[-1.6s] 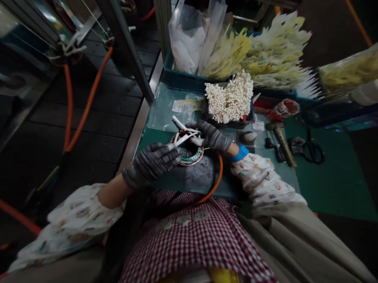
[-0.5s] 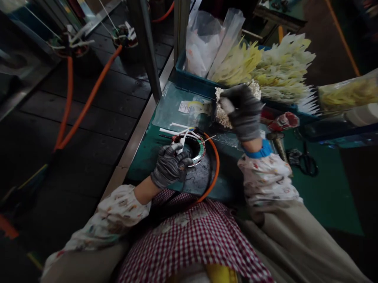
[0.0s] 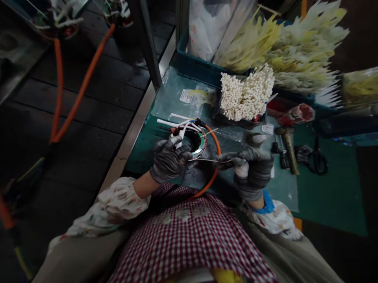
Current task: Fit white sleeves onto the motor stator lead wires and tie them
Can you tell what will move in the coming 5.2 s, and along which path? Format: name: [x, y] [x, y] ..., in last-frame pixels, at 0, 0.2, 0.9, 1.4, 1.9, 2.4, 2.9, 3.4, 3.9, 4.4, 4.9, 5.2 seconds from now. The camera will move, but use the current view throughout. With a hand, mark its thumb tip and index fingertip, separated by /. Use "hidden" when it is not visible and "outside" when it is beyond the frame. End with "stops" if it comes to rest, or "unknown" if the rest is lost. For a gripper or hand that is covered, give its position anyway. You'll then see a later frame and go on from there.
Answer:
motor stator with orange cable: [190, 141] [190, 141] [190, 141] [189, 141] [189, 141] [190, 142] [190, 140] [186, 141] [190, 148] [194, 154] [198, 162] [200, 161]
thin white cable tie: [211, 131] [211, 131] [211, 131] [211, 131] [211, 131] [211, 131] [211, 131] hidden hidden hidden [224, 183] [220, 177]
thin white cable tie: [207, 160] [205, 166] [203, 167] [190, 162] [197, 160] [197, 159] [197, 154] [198, 149] [199, 163] [201, 177] [202, 192] [204, 191]
small white pointed tool: [258, 139] [258, 139] [258, 139] [258, 139] [258, 139] [258, 139] [258, 139] [258, 139] [256, 137] [204, 168] [209, 182] [212, 181]
left hand: [188, 156]/[185, 156] [188, 158]/[187, 156] [189, 160]/[188, 156] [187, 161]/[189, 156] [192, 163]/[188, 156] stops
right hand: [231, 154]/[236, 158] [227, 172]/[236, 181] [221, 189]/[207, 185] [191, 152]/[189, 145] [196, 151]/[195, 150] [195, 149]/[195, 148] unknown

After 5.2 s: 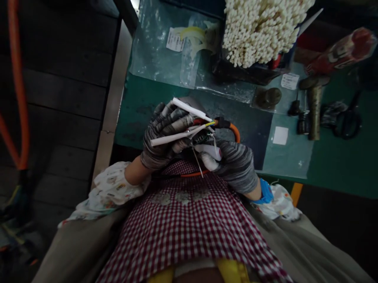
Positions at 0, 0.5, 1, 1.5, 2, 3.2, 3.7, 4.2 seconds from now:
motor stator with orange cable: [194, 128] [206, 119] [213, 115] [216, 114] [221, 114] [208, 117] [213, 115] [159, 119]
thin white cable tie: [215, 145] [228, 130] [240, 126] [241, 123] hidden hidden hidden hidden
thin white cable tie: [198, 162] [208, 157] [212, 154] [215, 152] [223, 149] [185, 160] [190, 155] [160, 144]
small white pointed tool: [208, 151] [222, 145] [232, 139] [235, 135] [240, 127] [275, 97] stops
left hand: [188, 139]/[193, 120] [212, 118]/[214, 100] [216, 113]/[219, 95] [225, 103]/[219, 90] [238, 91]/[229, 87] [203, 121]/[207, 92] [207, 116]/[208, 89] [136, 100]/[148, 92]
right hand: [200, 154]/[195, 147] [212, 148]/[207, 141] [223, 141]/[215, 137] [228, 134]/[224, 132] [232, 126]/[233, 121] [211, 137]/[209, 132] [219, 140]/[211, 132] [191, 160]/[174, 151]

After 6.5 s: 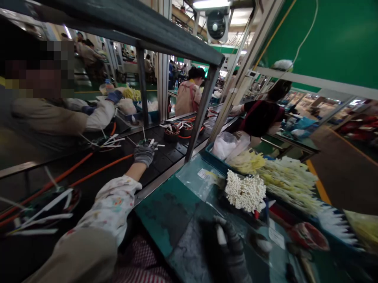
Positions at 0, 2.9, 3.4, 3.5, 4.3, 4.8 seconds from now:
motor stator with orange cable: [145, 149] [93, 178] [93, 178] [93, 178] [93, 178] hidden
motor stator with orange cable: hidden hidden hidden [189, 209] [189, 221] [188, 221]

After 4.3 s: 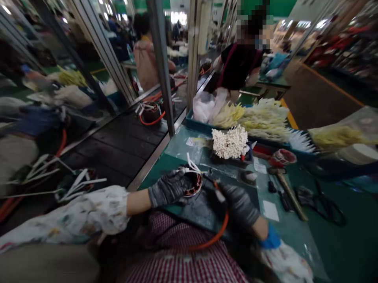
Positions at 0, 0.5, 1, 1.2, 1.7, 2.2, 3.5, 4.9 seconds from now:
left hand: [185, 198]/[191, 183] [180, 178]/[190, 187] [174, 187]/[182, 191] [183, 187]/[189, 177] [205, 176]/[209, 170] [204, 175]/[209, 168] [206, 141]/[201, 140] [177, 206]/[184, 203]
right hand: [215, 191]/[210, 183] [194, 191]/[192, 187] [197, 191]/[193, 192] [209, 194]/[208, 181] [228, 182]/[223, 176] [213, 201]/[213, 195] [191, 191]/[189, 186] [182, 191]/[179, 184]

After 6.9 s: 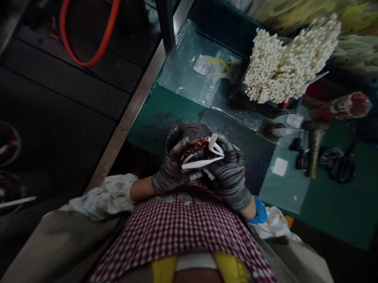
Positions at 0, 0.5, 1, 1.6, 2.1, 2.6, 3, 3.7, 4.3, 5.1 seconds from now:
motor stator with orange cable: [200, 151] [213, 146] [209, 137] [199, 125] [199, 126] [199, 126] [200, 124] [199, 126] [201, 129] [196, 129]
thin white cable tie: hidden hidden hidden hidden [282, 110] [213, 155] [204, 126] [207, 145] [206, 147] [216, 137]
left hand: [201, 169]/[191, 136] [212, 162]/[219, 130] [204, 148]/[214, 114] [196, 147]/[202, 144] [187, 147]/[201, 140] [199, 146]/[198, 139] [203, 146]/[202, 140] [201, 146]/[199, 140] [201, 147]/[201, 142] [182, 134]/[189, 137]
right hand: [201, 162]/[203, 146] [217, 160]/[211, 149] [206, 142]/[211, 123] [261, 114]/[272, 104] [313, 119]/[313, 121] [232, 174]/[224, 176] [199, 135]/[201, 132] [210, 136]/[207, 134] [201, 163]/[198, 161] [199, 120]/[192, 112]

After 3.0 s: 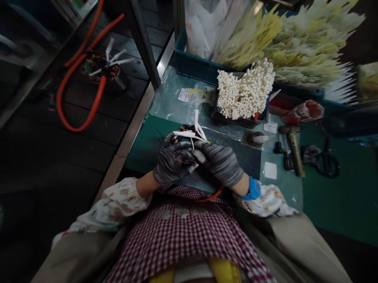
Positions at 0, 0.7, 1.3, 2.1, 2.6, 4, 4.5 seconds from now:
thin white cable tie: [193, 145] [198, 161] [197, 163] [205, 153] [206, 150] [208, 138] [208, 138]
thin white cable tie: hidden hidden hidden hidden hidden [196, 172] [184, 159]
left hand: [195, 162]/[193, 157] [193, 162]/[191, 157] [194, 163]/[194, 159] [174, 154]/[182, 156] [183, 161]/[180, 158] [185, 162]/[183, 156] [183, 161]/[184, 155]
right hand: [190, 153]/[192, 150] [198, 153]/[196, 152] [195, 179]/[192, 177] [189, 139]/[181, 134] [216, 114]/[218, 113] unknown

